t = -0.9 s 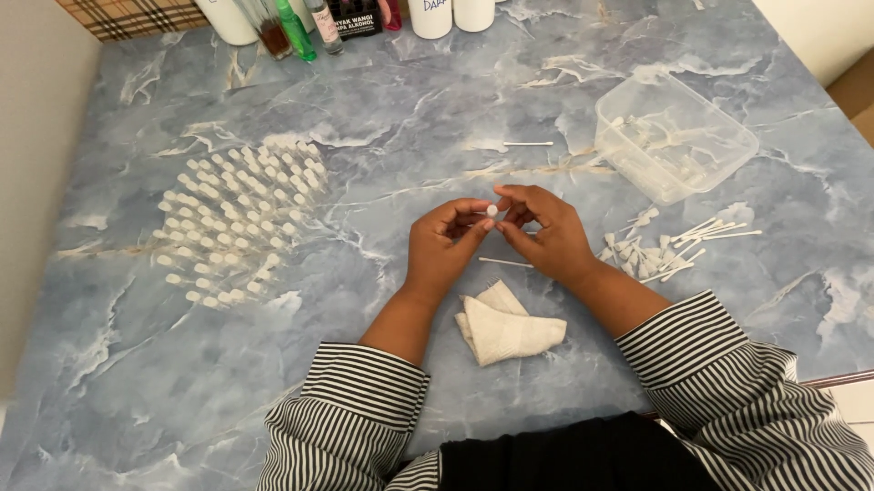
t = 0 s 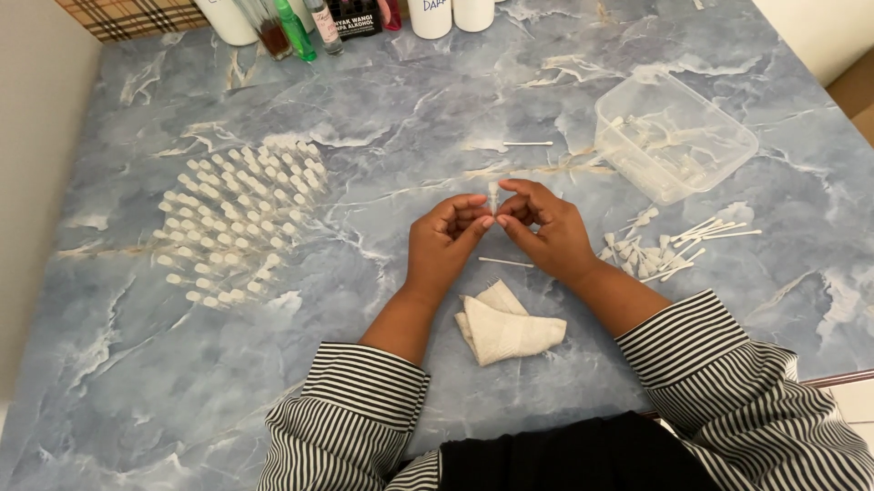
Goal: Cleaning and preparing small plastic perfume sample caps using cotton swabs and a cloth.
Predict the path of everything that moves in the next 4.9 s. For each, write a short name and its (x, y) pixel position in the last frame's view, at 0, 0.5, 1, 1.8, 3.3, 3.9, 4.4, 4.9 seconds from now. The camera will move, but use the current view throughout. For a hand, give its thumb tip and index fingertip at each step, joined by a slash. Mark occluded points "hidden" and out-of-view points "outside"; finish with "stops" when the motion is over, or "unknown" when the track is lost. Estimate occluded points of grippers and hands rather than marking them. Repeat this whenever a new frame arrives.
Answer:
small clear vial with white cap: (493, 199) (496, 220) (494, 200) (503, 208) (128, 325) (168, 311) (163, 314) (181, 294)
left hand: (491, 219)/(483, 197) (495, 222)/(488, 210) (496, 220)/(484, 198) (497, 224)/(490, 204) (120, 349)/(83, 326) (160, 333)/(133, 305) (162, 335)/(135, 305) (38, 331)/(9, 315)
right hand: (502, 218)/(503, 184) (500, 219)/(500, 203) (502, 221)/(504, 185) (503, 215)/(499, 201) (119, 334)/(108, 326) (164, 309)/(162, 305) (155, 316)/(152, 305) (137, 261)/(131, 236)

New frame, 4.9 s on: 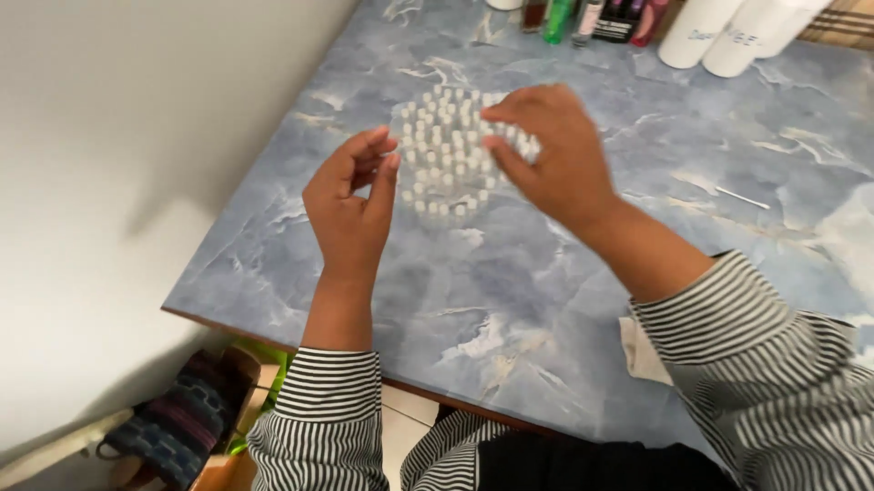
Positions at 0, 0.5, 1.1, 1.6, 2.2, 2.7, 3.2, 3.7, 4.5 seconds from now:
small clear plastic vial: hidden hidden hidden hidden hidden hidden hidden outside (748, 207)
left hand: (391, 156)/(382, 133) (720, 224)/(734, 201) (713, 247)/(726, 226) (713, 248)/(727, 225) outside outside outside outside (738, 219)/(744, 198)
right hand: (485, 136)/(484, 114) (717, 233)/(723, 213) (707, 251)/(712, 238) (711, 250)/(715, 237) outside outside outside outside (761, 209)/(756, 200)

